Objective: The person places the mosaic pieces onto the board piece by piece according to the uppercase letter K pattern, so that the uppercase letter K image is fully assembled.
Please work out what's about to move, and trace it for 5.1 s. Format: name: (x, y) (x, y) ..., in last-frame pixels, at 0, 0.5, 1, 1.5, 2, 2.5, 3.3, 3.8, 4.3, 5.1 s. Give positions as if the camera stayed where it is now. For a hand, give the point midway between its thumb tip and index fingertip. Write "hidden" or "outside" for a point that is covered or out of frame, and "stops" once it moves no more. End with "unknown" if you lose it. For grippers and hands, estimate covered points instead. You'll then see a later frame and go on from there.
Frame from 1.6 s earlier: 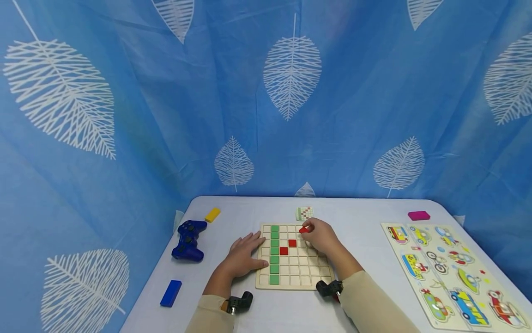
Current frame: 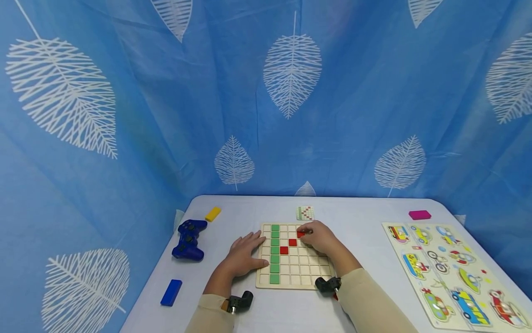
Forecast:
red square mosaic tile: (332, 245) (332, 245) (332, 245) (332, 245) (332, 245) (337, 241) (337, 240) (339, 239) (336, 236) (310, 222)
right hand: (301, 236) (301, 235) (317, 226) (342, 235) (339, 244) (343, 241) (339, 243) (341, 244) (338, 240) (310, 224)

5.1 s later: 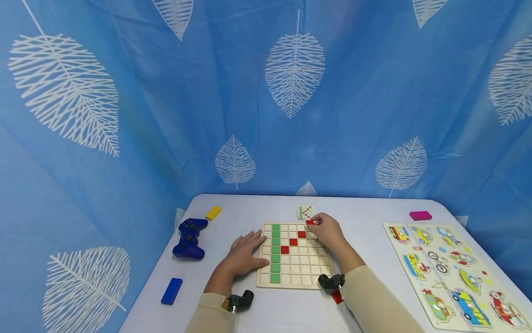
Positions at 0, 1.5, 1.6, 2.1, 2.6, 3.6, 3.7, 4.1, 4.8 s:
red square mosaic tile: (329, 235) (329, 235) (329, 235) (329, 235) (329, 235) (330, 236) (331, 236) (331, 232) (316, 239)
right hand: (311, 225) (312, 229) (312, 230) (327, 227) (334, 236) (333, 238) (334, 238) (334, 237) (318, 243)

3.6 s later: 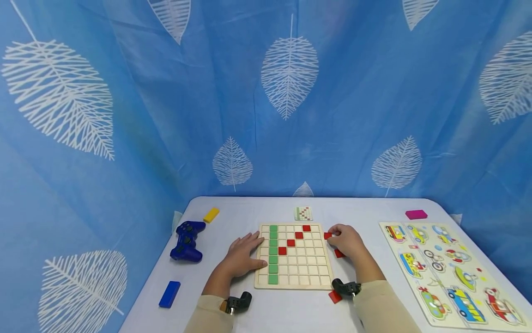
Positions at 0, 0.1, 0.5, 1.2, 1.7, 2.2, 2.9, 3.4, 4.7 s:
red square mosaic tile: (327, 236) (328, 236) (329, 232) (313, 240) (297, 254) (293, 257) stops
right hand: (331, 238) (331, 238) (331, 237) (315, 244) (297, 258) (295, 261) (295, 262) (294, 262) (335, 247)

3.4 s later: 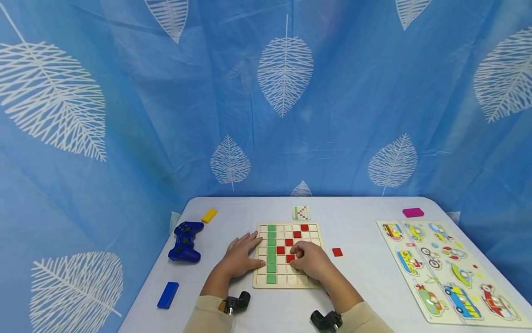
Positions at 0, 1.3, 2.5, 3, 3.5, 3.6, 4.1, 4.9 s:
red square mosaic tile: (338, 252) hidden (337, 255) (338, 255) (335, 252) (333, 251) (310, 256) (301, 269)
right hand: (292, 261) (332, 246) (340, 258) (341, 258) (338, 256) (335, 255) (312, 259) (305, 273)

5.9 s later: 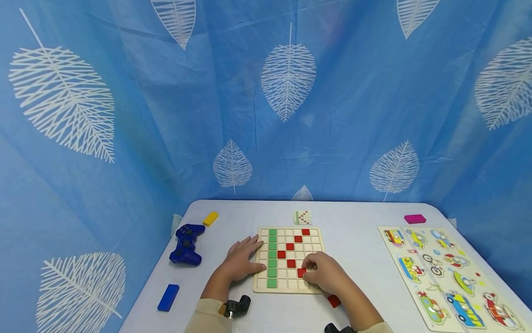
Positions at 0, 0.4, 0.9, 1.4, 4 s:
red square mosaic tile: (334, 301) (334, 301) (334, 301) (334, 301) (343, 280)
right hand: (306, 276) (306, 276) (307, 274) (324, 270) (347, 285)

